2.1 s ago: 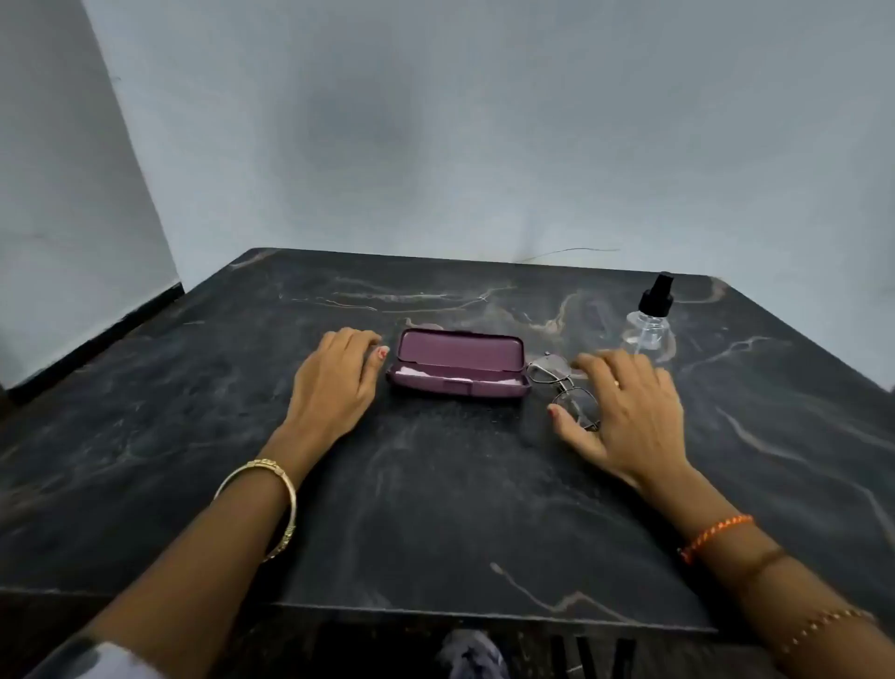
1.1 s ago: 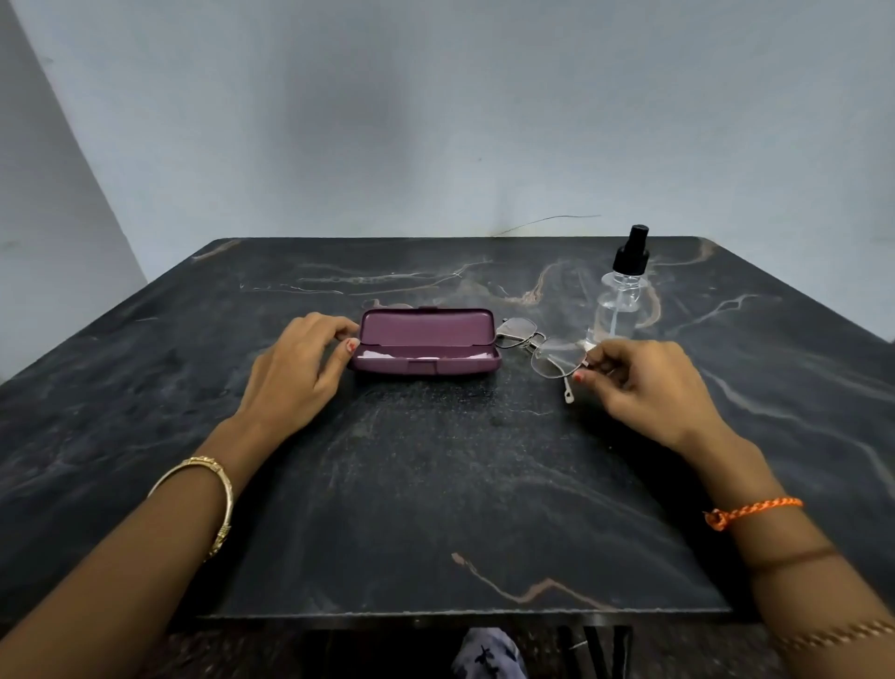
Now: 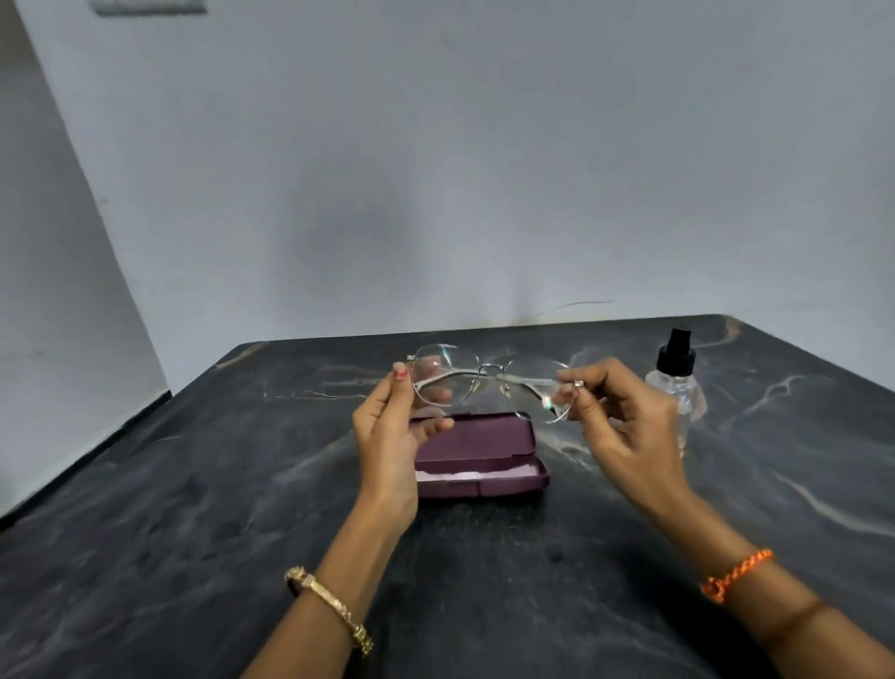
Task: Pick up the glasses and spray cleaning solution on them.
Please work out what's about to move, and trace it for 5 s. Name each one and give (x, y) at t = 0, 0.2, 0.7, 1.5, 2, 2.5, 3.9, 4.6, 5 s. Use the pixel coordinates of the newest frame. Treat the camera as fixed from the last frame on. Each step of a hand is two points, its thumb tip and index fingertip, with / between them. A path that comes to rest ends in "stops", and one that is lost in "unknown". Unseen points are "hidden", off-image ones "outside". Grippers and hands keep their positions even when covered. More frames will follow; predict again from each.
metal-framed eyeglasses: (491, 375) (520, 369) (543, 364) (556, 371) (573, 375) (563, 359) (513, 340) (521, 351) (522, 352)
clear spray bottle with black nozzle: (671, 389) (671, 389) (671, 389) (671, 389) (671, 389) (671, 389) (577, 439) (587, 440) (593, 434)
left hand: (408, 363)/(442, 363) (440, 368)/(451, 343) (458, 388)/(465, 370) (478, 392)/(477, 376) (495, 400)/(507, 391) (490, 390)/(498, 381) (441, 365)/(448, 361) stops
right hand: (568, 382)/(559, 373) (592, 371)/(585, 362) (614, 359)/(597, 345) (632, 349)/(632, 336) (648, 343)/(647, 331) (643, 346)/(681, 301) (549, 442)/(541, 332) (559, 431)/(543, 346) (558, 430)/(559, 333)

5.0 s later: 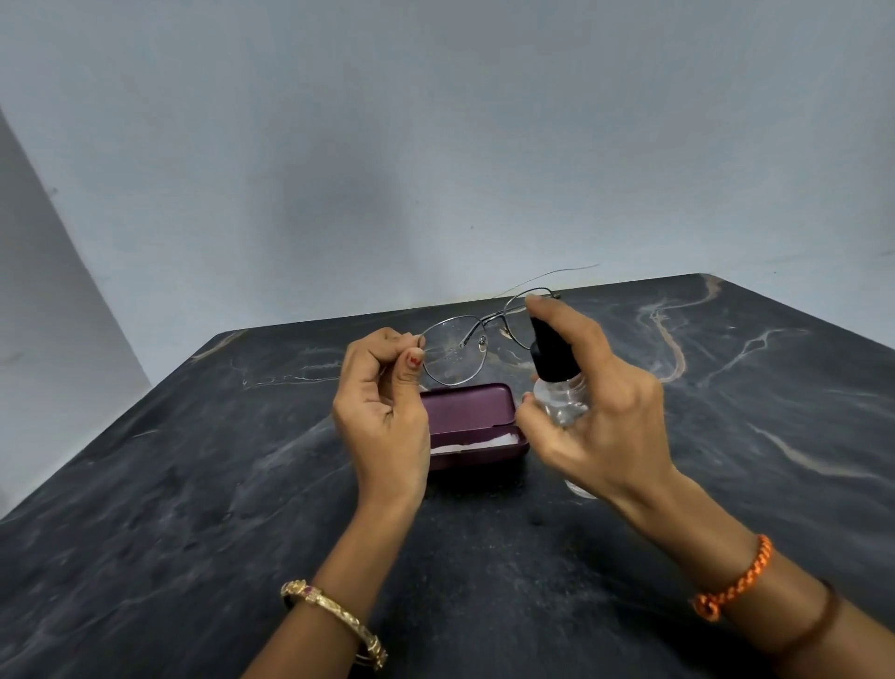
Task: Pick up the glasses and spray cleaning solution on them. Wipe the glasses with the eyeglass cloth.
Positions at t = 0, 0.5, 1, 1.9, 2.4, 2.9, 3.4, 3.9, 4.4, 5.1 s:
metal-framed eyeglasses: (491, 322) (482, 317) (481, 318) (453, 321) (349, 335) (373, 333) (379, 328) (385, 325) (418, 335) (462, 341)
clear spray bottle with black nozzle: (562, 399) (606, 370) (640, 350) (653, 368) stops
white eyeglass cloth: (461, 448) (461, 448) (461, 448) (461, 448) (461, 448) (461, 448) (463, 434) (491, 375) (499, 337) (510, 336)
left hand: (414, 343)/(420, 338) (406, 339)/(408, 335) (400, 339)/(404, 335) (370, 341)/(374, 336) (278, 355)/(283, 353) (296, 351)/(299, 349) (301, 348)/(304, 346) (305, 346)/(308, 341) (337, 348)/(346, 343) (379, 354)/(390, 346)
right hand: (531, 398)/(525, 299) (577, 365)/(581, 274) (601, 338)/(664, 252) (604, 337)/(679, 278) (494, 418)/(497, 426) (481, 446)/(501, 434) (481, 400)/(494, 407) (505, 346)/(506, 351) (521, 323)/(520, 312) (515, 335)/(541, 311)

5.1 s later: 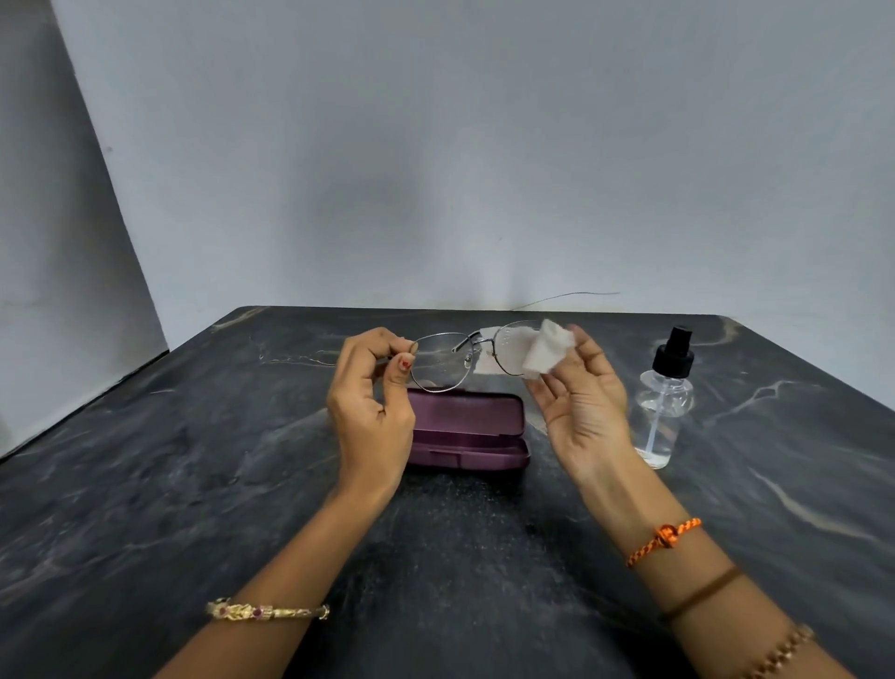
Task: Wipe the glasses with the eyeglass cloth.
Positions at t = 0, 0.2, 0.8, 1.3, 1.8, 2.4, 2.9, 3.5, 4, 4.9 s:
metal-framed eyeglasses: (484, 346) (487, 348) (501, 355) (492, 355) (504, 358) (505, 350) (524, 364) (501, 351) (498, 342) (522, 362)
white eyeglass cloth: (527, 349) (528, 352) (536, 348) (527, 355) (545, 350) (541, 347) (568, 346) (546, 351) (554, 340) (564, 342)
left hand: (403, 346)/(415, 340) (407, 349)/(415, 341) (421, 359)/(432, 350) (411, 355)/(421, 348) (426, 360)/(437, 354) (424, 360)/(436, 353) (444, 376)/(455, 373) (418, 356)/(430, 349) (415, 356)/(427, 345) (442, 374)/(452, 371)
right hand: (534, 348)/(562, 328) (530, 345)/(551, 336) (543, 327)/(537, 330) (521, 349)/(513, 335) (546, 329)/(541, 327) (539, 351)/(533, 334) (585, 320)/(569, 328) (540, 344)/(534, 341) (545, 329)/(546, 316) (557, 321)/(554, 328)

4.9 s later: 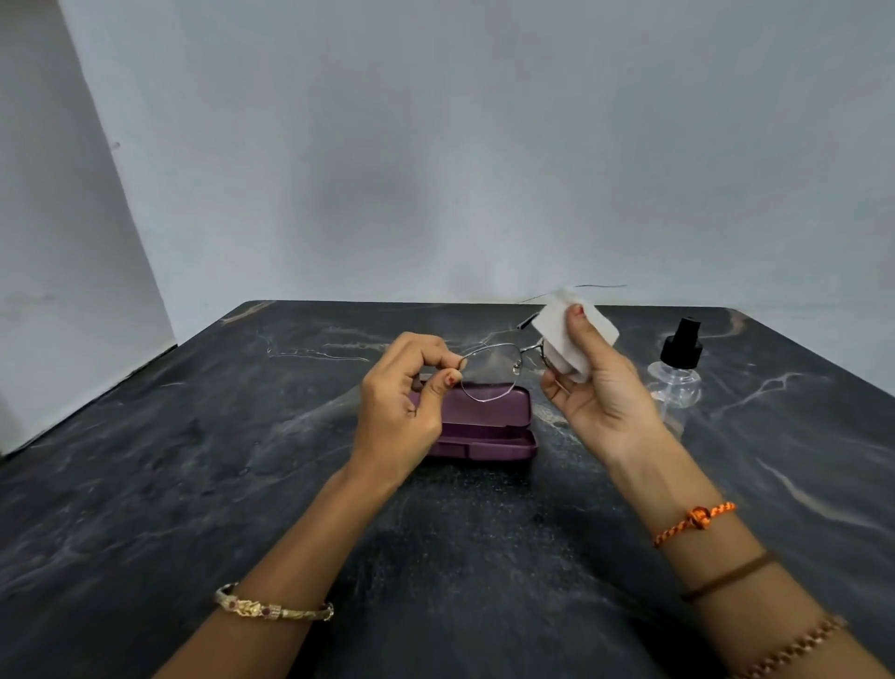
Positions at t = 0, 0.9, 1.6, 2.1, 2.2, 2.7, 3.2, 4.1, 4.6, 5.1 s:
metal-framed eyeglasses: (530, 353) (526, 348) (505, 336) (521, 353) (516, 347) (534, 360) (518, 346) (526, 343) (523, 340) (518, 338)
white eyeglass cloth: (572, 333) (576, 338) (572, 340) (559, 347) (558, 351) (568, 341) (575, 343) (572, 340) (578, 335) (569, 334)
left hand: (450, 365)/(460, 362) (450, 364)/(458, 361) (423, 340)/(434, 333) (452, 366)/(462, 361) (444, 359)/(455, 354) (470, 381)/(478, 377) (441, 359)/(451, 354) (451, 363)/(462, 359) (445, 358)/(456, 350) (438, 350)/(452, 341)
right hand: (565, 312)/(561, 319) (566, 317)/(567, 323) (561, 324)/(553, 327) (544, 331)/(552, 322) (546, 337)/(550, 321) (558, 325)/(564, 321) (567, 318)/(559, 323) (558, 328)/(569, 301) (571, 313)/(566, 312) (558, 309)/(550, 310)

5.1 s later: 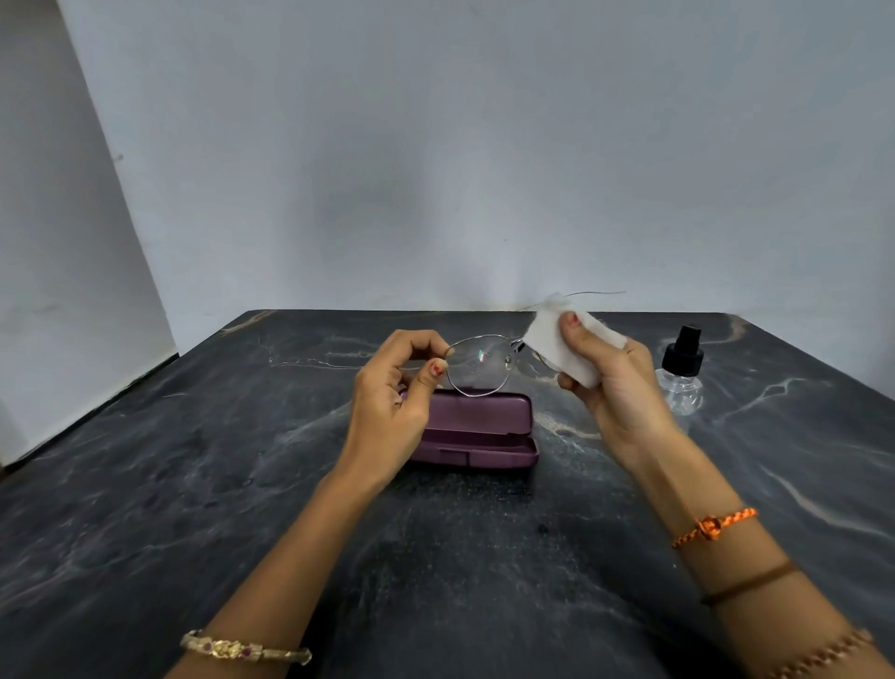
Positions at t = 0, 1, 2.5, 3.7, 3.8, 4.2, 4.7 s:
metal-framed eyeglasses: (520, 347) (520, 344) (523, 322) (534, 330) (534, 328) (521, 313) (528, 317)
white eyeglass cloth: (571, 343) (574, 350) (512, 365) (528, 369) (528, 369) (516, 365) (517, 364)
left hand: (440, 359)/(454, 351) (437, 359)/(456, 351) (454, 366)/(463, 353) (474, 378)/(480, 368) stops
right hand: (560, 318)/(551, 319) (564, 333)/(549, 344) (535, 339)/(495, 338) (527, 339)/(511, 343) (526, 340)/(511, 343) (515, 346)/(503, 344) (518, 341)/(497, 340)

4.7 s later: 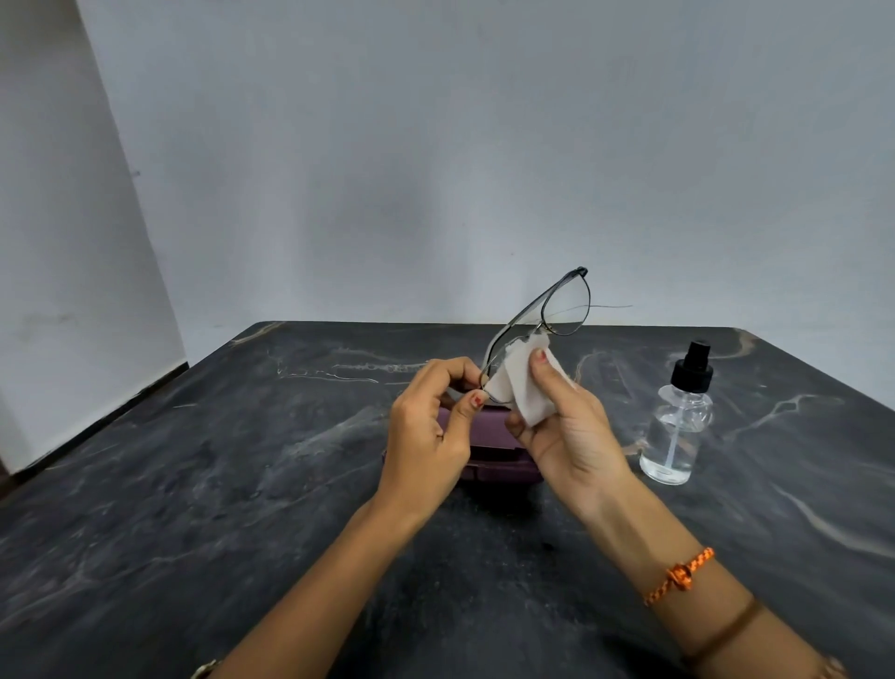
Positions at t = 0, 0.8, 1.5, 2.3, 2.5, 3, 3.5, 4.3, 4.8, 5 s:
metal-framed eyeglasses: (537, 333) (544, 354) (551, 355) (553, 362) (553, 358) (551, 367) (562, 360) (545, 364) (548, 363) (551, 356)
white eyeglass cloth: (526, 379) (511, 389) (524, 388) (525, 389) (529, 395) (516, 407) (538, 389) (510, 410) (523, 394) (518, 401)
left hand: (482, 389)/(491, 378) (484, 390)/(492, 376) (491, 390)/(498, 378) (494, 391)/(500, 380) (488, 386)/(498, 379) (491, 395)/(497, 385) (499, 395)/(508, 386) (483, 388)/(493, 384) stops
right hand: (527, 356)/(505, 355) (506, 373)/(486, 362) (517, 367)/(496, 350) (518, 367)/(507, 342) (524, 368)/(513, 349) (501, 386)/(506, 349) (533, 355)/(518, 355) (493, 396)/(500, 351) (520, 372)/(517, 347) (506, 389)/(512, 340)

